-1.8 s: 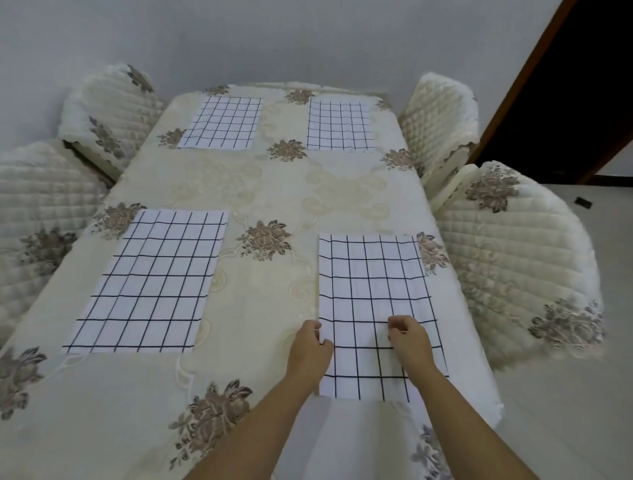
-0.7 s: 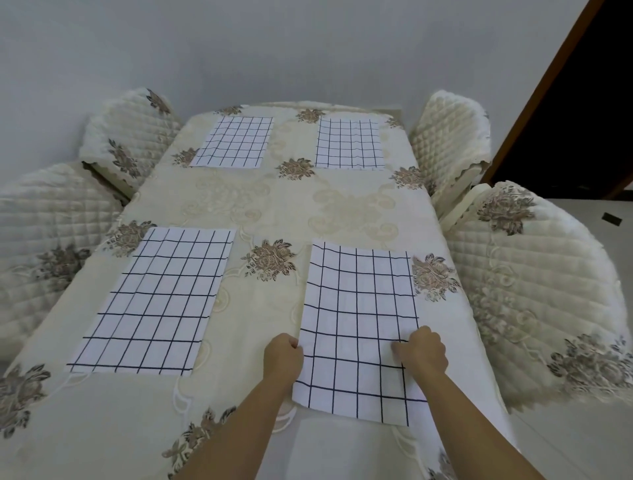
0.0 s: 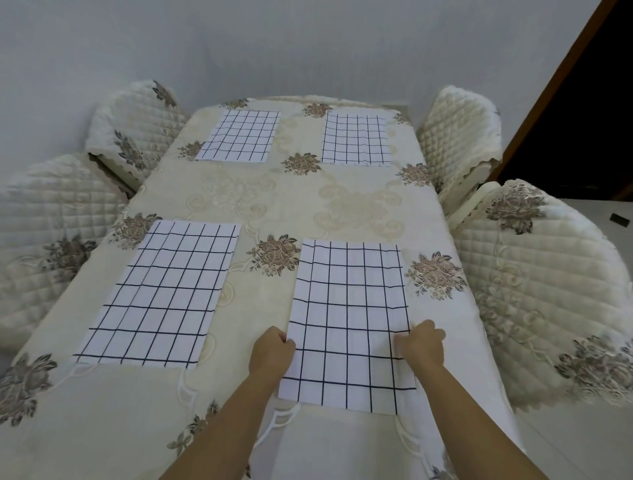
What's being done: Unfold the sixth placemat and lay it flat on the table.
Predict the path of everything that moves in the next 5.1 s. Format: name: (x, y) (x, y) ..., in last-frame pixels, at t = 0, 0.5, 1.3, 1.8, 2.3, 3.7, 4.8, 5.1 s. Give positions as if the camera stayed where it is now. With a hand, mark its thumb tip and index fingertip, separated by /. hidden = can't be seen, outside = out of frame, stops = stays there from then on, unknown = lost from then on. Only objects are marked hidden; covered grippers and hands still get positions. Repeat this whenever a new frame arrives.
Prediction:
white grid-pattern placemat: (349, 316) (357, 314) (358, 312) (358, 309) (359, 301) stops
left hand: (286, 337)/(286, 340) (294, 334)/(296, 337) (297, 333)/(296, 335) (289, 332)/(296, 331) (292, 322)/(296, 323) (290, 339)/(288, 331) (331, 373)/(304, 323) (330, 369)/(308, 319)
right hand: (401, 339)/(420, 333) (417, 339)/(415, 344) (416, 334)/(416, 341) (418, 331)/(417, 341) (415, 321)/(414, 328) (408, 330)/(413, 338) (318, 341)/(322, 320) (360, 342)/(369, 312)

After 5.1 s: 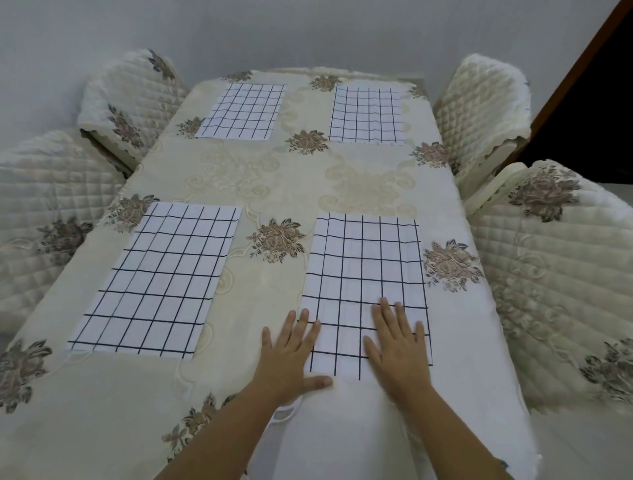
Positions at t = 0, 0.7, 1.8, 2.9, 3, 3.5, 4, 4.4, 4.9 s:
left hand: (333, 364)/(310, 309) (322, 342)/(331, 329) (337, 271)/(329, 252) (328, 250)/(328, 250) (333, 248)/(329, 247) (339, 234)/(335, 227) (349, 235)/(340, 213) (340, 232)/(327, 212) (339, 255)/(333, 249)
right hand: (365, 335)/(376, 303) (368, 316)/(366, 298) (363, 280)/(371, 269) (366, 254)/(367, 254) (363, 253)/(361, 251) (347, 240)/(343, 236) (363, 231)/(370, 211) (387, 231)/(400, 214) (355, 263)/(359, 253)

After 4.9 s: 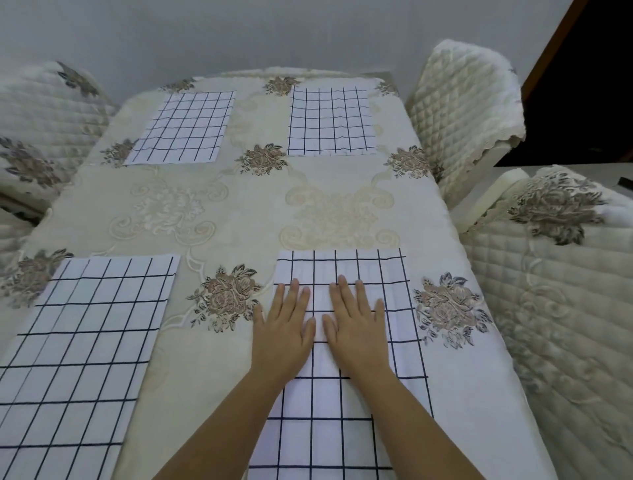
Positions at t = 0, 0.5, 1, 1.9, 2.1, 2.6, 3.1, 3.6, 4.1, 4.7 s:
left hand: (308, 311)/(302, 298) (279, 340)/(266, 315) (278, 381)/(265, 355) outside/(278, 399) outside/(279, 400) outside/(277, 403) outside/(275, 394) (317, 478)/(271, 396) (284, 424)/(277, 425) (292, 403)/(287, 361)
right hand: (329, 320)/(335, 300) (372, 314)/(386, 282) (360, 366)/(386, 323) (379, 404)/(420, 356) (378, 403)/(418, 354) (378, 401)/(417, 356) (306, 432)/(318, 390) (375, 423)/(386, 388) (348, 404)/(361, 388) (344, 378)/(354, 341)

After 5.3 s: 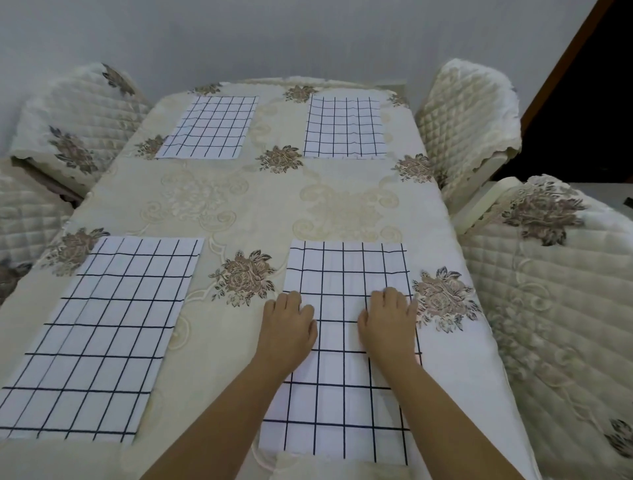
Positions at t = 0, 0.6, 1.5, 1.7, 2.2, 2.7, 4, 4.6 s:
left hand: (306, 317)/(302, 320) (312, 306)/(305, 285) (314, 274)/(310, 248) (302, 277)/(294, 249) (271, 304)/(263, 275) (186, 346)/(198, 324) (61, 364)/(80, 337) (54, 367)/(78, 342)
right hand: (369, 312)/(374, 311) (358, 296)/(364, 267) (351, 271)/(353, 244) (373, 269)/(379, 244) (321, 287)/(331, 258) (213, 342)/(226, 307) (125, 367)/(151, 336) (118, 367)/(146, 336)

